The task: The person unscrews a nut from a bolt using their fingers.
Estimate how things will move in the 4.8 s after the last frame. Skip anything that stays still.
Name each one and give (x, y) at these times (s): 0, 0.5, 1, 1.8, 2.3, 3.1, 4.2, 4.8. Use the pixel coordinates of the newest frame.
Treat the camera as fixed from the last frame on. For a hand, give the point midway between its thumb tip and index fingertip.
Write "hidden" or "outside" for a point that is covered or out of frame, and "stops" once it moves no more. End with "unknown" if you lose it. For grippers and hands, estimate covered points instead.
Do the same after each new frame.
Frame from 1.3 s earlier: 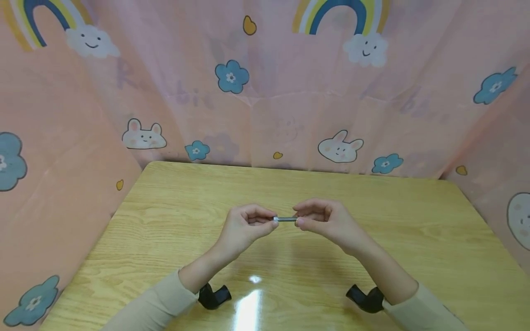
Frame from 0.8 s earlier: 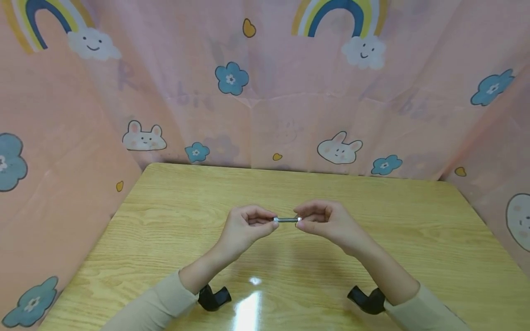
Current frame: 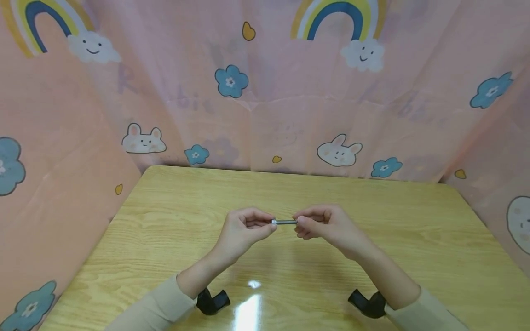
silver hex nut: (297, 222) (298, 220) (299, 220) (300, 220) (301, 220) (302, 220) (305, 217) (307, 217)

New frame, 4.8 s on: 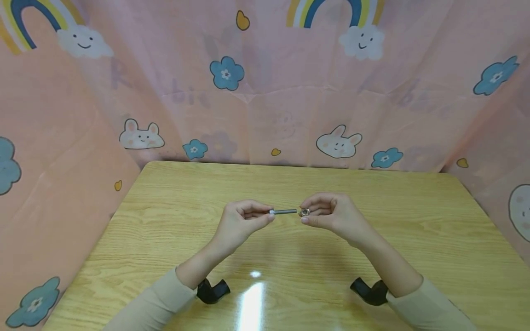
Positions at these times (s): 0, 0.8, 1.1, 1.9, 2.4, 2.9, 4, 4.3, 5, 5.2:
silver metal bolt: (282, 211) (281, 212) (281, 212) (282, 214) (281, 215) (280, 219) (282, 225) (283, 227) (282, 231) (281, 232)
silver hex nut: (306, 211) (309, 212) (310, 213) (312, 217) (313, 218) (310, 222) (307, 225) (306, 226) (304, 230) (305, 232)
left hand: (281, 213) (280, 213) (279, 213) (281, 215) (281, 217) (281, 219) (284, 225) (286, 226) (285, 230) (285, 231)
right hand: (308, 213) (312, 214) (313, 215) (316, 218) (317, 218) (316, 221) (312, 226) (311, 226) (310, 231) (310, 232)

